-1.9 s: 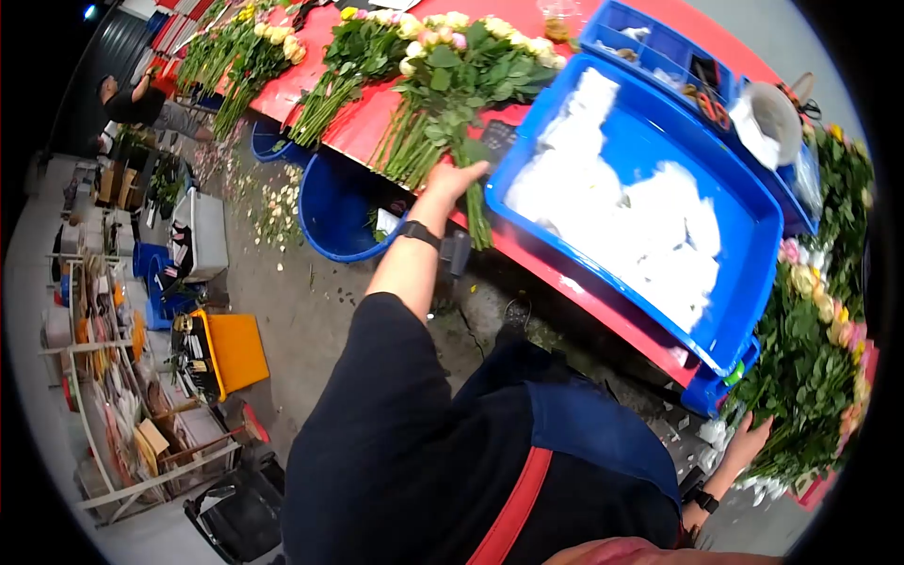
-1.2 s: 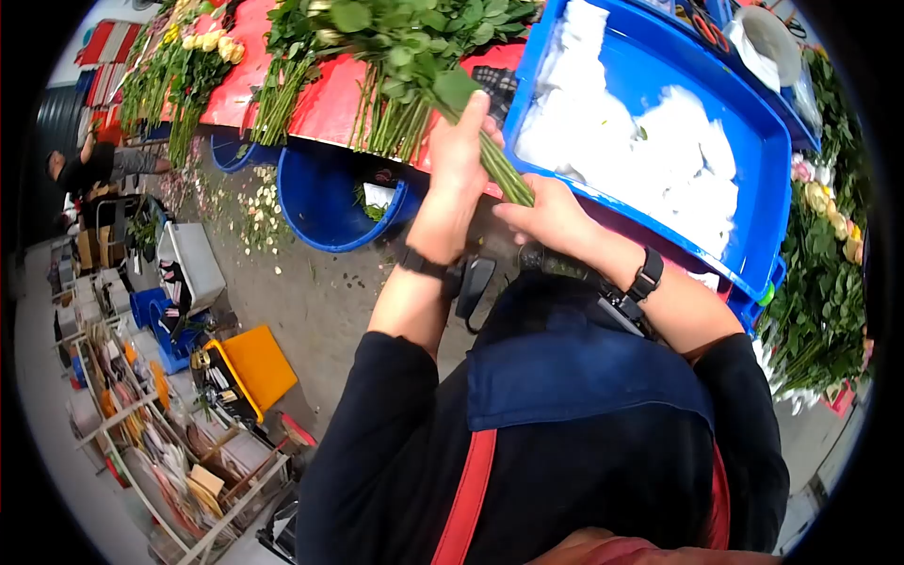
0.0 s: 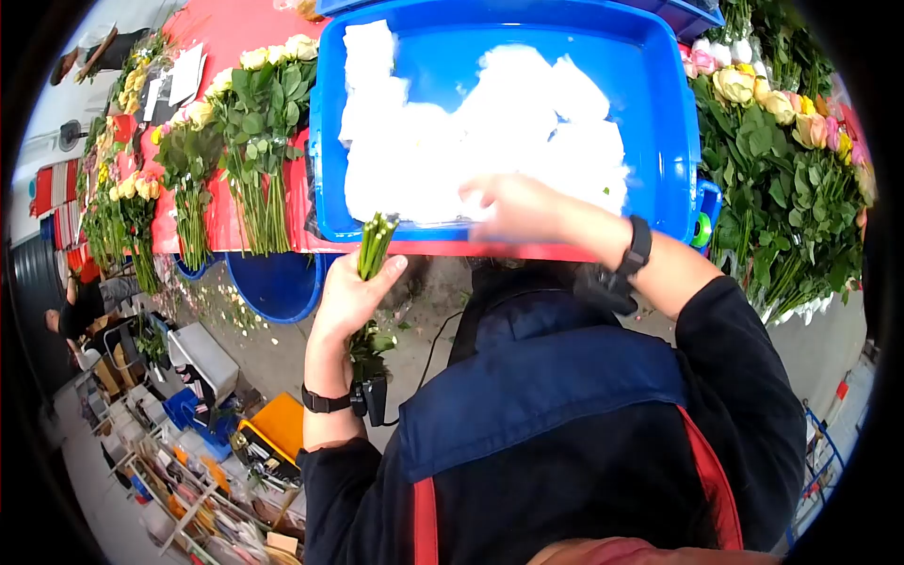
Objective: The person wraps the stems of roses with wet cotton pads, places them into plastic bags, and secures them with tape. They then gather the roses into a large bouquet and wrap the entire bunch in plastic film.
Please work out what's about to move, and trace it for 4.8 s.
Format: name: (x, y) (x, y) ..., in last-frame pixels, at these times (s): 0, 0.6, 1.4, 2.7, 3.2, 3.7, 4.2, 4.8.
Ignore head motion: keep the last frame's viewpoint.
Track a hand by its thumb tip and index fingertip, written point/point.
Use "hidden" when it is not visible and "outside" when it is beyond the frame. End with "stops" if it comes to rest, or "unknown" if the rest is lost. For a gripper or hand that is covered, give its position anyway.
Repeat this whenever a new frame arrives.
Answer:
pink and cream rose bunch: (367, 328) (443, 273) (451, 307) (331, 313) (348, 322) (293, 335) (322, 330) (357, 333)
white wet cotton pad: hidden (556, 136) (484, 172) (345, 196) (375, 217) (355, 208) (302, 201) (384, 199)
small clear plastic bag: hidden hidden hidden hidden (428, 199) (354, 217) (312, 211) (381, 230)
left hand: (402, 264)/(388, 274) (495, 171)/(486, 185) (470, 182)/(494, 224) (338, 206)/(351, 209) (372, 236)/(381, 234) (363, 233)/(349, 214) (286, 211)/(309, 209) (389, 256)/(388, 234)
right hand: (477, 227)/(464, 195) (568, 106)/(546, 99) (487, 195)/(468, 147) (429, 192)/(436, 188) (421, 208)/(422, 204) (363, 237)/(359, 230) (330, 304)/(339, 288) (403, 258)/(406, 238)

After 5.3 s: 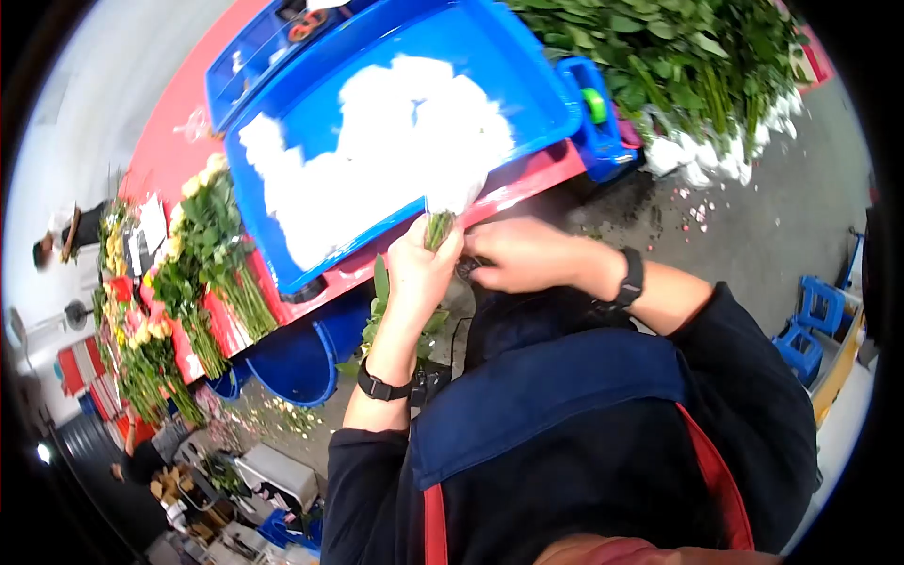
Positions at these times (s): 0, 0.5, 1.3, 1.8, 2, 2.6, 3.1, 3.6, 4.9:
pink and cream rose bunch: (395, 308) (483, 269) (444, 278) (441, 303) (452, 311) (453, 233) outside (603, 5) (594, 47)
white wet cotton pad: (451, 188) (643, 167) (636, 163) (667, 230) (689, 227) (735, 191) hidden hidden hidden
small clear plastic bag: (449, 196) (649, 175) (633, 169) (663, 235) (689, 236) (732, 190) hidden hidden hidden
left hand: (460, 224)/(453, 228) (624, 215)/(609, 215) (631, 204)/(609, 204) (654, 268)/(630, 263) (683, 271)/(661, 269) (699, 200)/(689, 197) (760, 145)/(752, 130) (724, 75)/(718, 76) (819, 159)/(807, 148)
right hand: (484, 270)/(479, 257) (654, 210)/(653, 208) (635, 223)/(634, 227) (680, 218)/(644, 205) (670, 226)/(656, 221) (744, 217)/(750, 194) (747, 144)/(749, 125) (732, 141)/(738, 136) (804, 81)/(800, 74)

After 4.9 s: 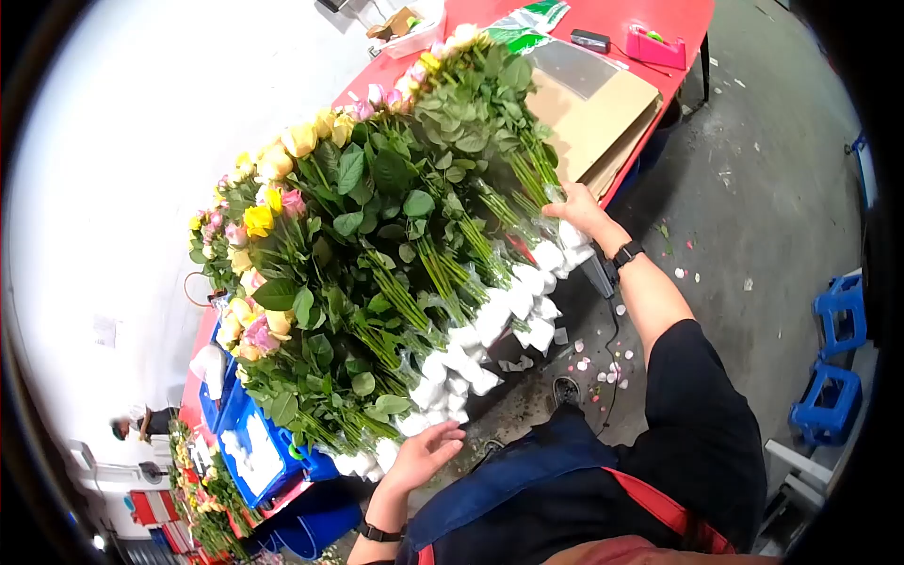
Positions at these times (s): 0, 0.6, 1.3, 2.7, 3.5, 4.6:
cream rose bunch: hidden hidden hidden hidden (230, 480) (229, 533)
left hand: (458, 444)/(457, 425) (420, 457)/(418, 444) (308, 484)/(314, 482) (306, 509)/(313, 508) (248, 493)/(244, 496) (243, 526)/(248, 527)
right hand: (546, 211)/(548, 194) (552, 204)/(571, 205) (408, 337)/(424, 317) (318, 382)/(324, 362) (258, 488)/(258, 488) (254, 527)/(254, 521)

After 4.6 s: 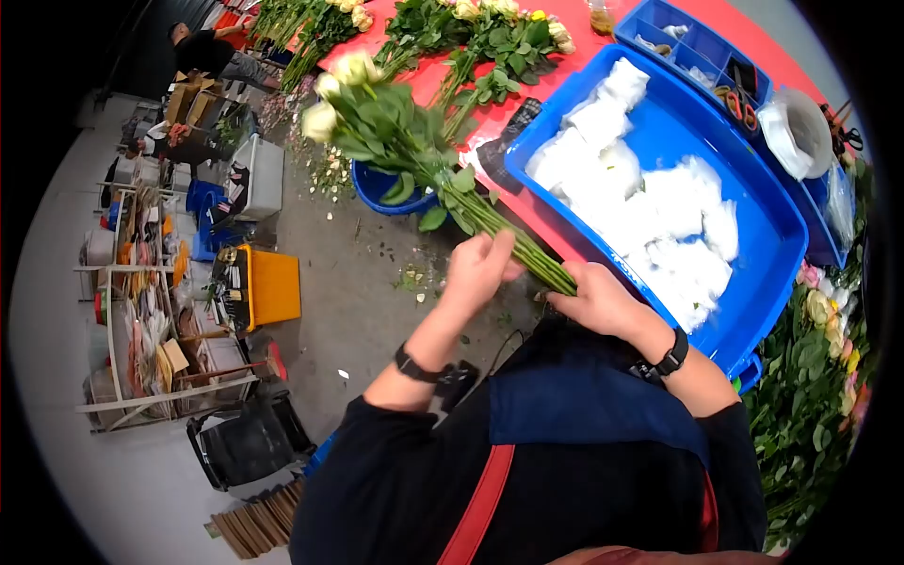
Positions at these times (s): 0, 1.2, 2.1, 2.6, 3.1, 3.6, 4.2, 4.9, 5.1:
cream rose bunch: (431, 169) (577, 294) (597, 302) (599, 316) (599, 296) (566, 271) (547, 269) (545, 276) (554, 275)
white wet cotton pad: hidden (721, 233) (680, 240) (670, 254) (657, 225) (622, 202) (618, 212) (619, 225) (628, 227)
left hand: (514, 239)/(513, 249) (644, 269)/(628, 270) (669, 269)/(663, 271) (654, 245)/(658, 263) (648, 232)/(649, 243) (617, 202)/(617, 212) (612, 215)/(613, 223) (613, 224)/(611, 237) (623, 225)/(623, 236)
right hand: (552, 304)/(564, 291) (731, 227)/(723, 229) (667, 250)/(675, 227) (674, 241)/(666, 240) (674, 229)/(665, 222) (685, 293)/(691, 290) (646, 264)/(656, 270) (706, 250)/(706, 251) (697, 240)/(694, 245)

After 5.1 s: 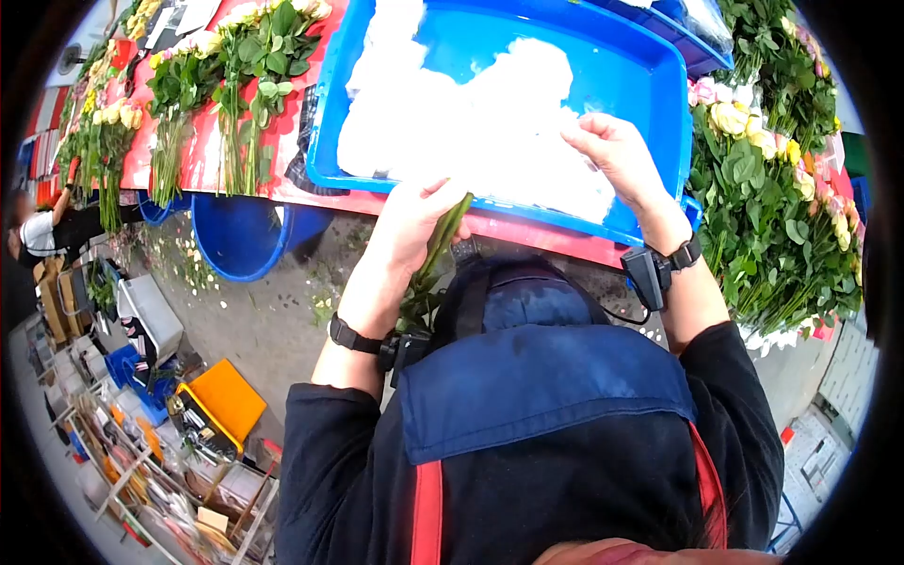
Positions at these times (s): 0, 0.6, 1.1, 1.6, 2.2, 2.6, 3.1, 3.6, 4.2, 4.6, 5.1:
cream rose bunch: (422, 282) (432, 270) (419, 300) (373, 294) (363, 304) (349, 294) (442, 306) (570, 360) (537, 346) (587, 368) (595, 383)
white wet cotton pad: (472, 175) (466, 148) (472, 189) (386, 165) (404, 184) (377, 180) (486, 149) (658, 249) (649, 302) (681, 328) (685, 365)
small clear plastic bag: (562, 144) (520, 188) (503, 181) (443, 176) (429, 179) (389, 195) (482, 188) (655, 260) (646, 308) (674, 336) (680, 367)
left hand: (465, 179)/(473, 187) (457, 155)/(467, 161) (465, 190)/(477, 186) (365, 177)/(392, 162) (399, 198)/(404, 205) (379, 177)/(363, 159) (470, 230)/(474, 208) (632, 306)/(628, 275) (617, 325)/(606, 315) (646, 357)/(633, 350) (650, 383)/(641, 380)
right hand: (563, 136)/(562, 141) (554, 191)/(543, 182) (485, 173)/(488, 155) (485, 149)/(473, 147) (466, 158)/(467, 161) (401, 256)/(407, 244) (444, 273)/(442, 232) (631, 298)/(626, 292) (667, 284)/(666, 281) (652, 374)/(651, 372) (654, 371)/(658, 364)

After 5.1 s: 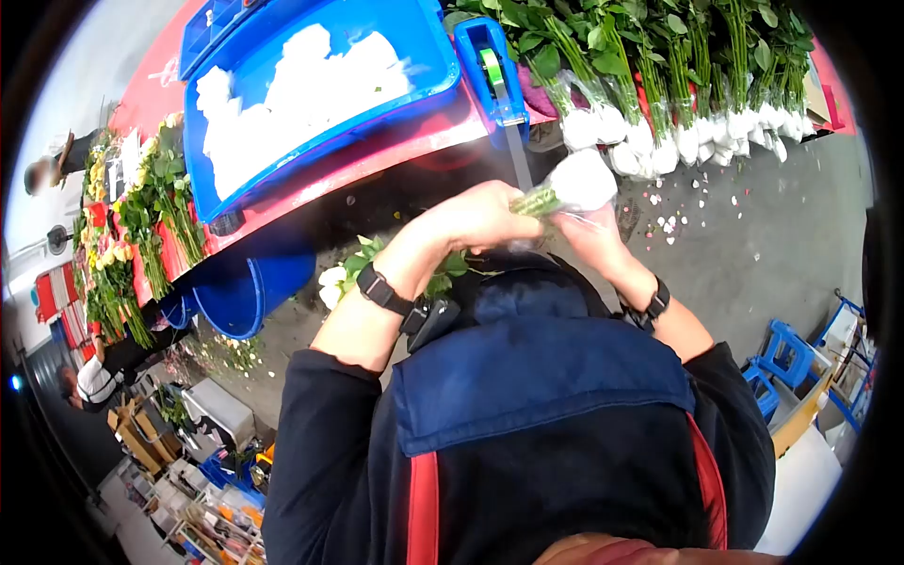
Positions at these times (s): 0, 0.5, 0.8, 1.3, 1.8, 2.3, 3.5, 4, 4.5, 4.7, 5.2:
cream rose bunch: (431, 261) (395, 242) (359, 232) (369, 257) (374, 166) outside hidden hidden hidden hidden hidden
yellow, cream and pink rose bunch: (161, 198) (161, 198) (161, 198) (161, 198) (161, 198) (161, 198) (160, 210) (129, 215) (162, 277) (187, 266) (196, 272)
white wet cotton pad: (582, 181) (564, 156) (517, 137) (540, 170) (612, 146) hidden hidden hidden hidden hidden hidden
small clear plastic bag: (575, 188) (557, 162) (510, 145) (537, 185) (600, 151) hidden hidden hidden hidden hidden hidden
left hand: (534, 231)/(522, 234) (512, 200)/(491, 195) (462, 177)/(444, 174) (490, 227)/(470, 222) (549, 156)/(532, 145) (612, 120)/(633, 90) (165, 221)/(169, 222) (131, 227)/(140, 221) (217, 259)/(217, 239) (219, 218)/(220, 219) (195, 205)/(197, 210)
right hand: (548, 215)/(548, 204) (524, 167)/(522, 148) (483, 188)/(485, 208) (523, 173)/(504, 164) (599, 167)/(599, 123) (656, 95)/(669, 88) (200, 118)/(200, 112) (155, 253)/(165, 244) (214, 246)/(221, 232) (225, 178)/(229, 177) (217, 153)/(226, 151)

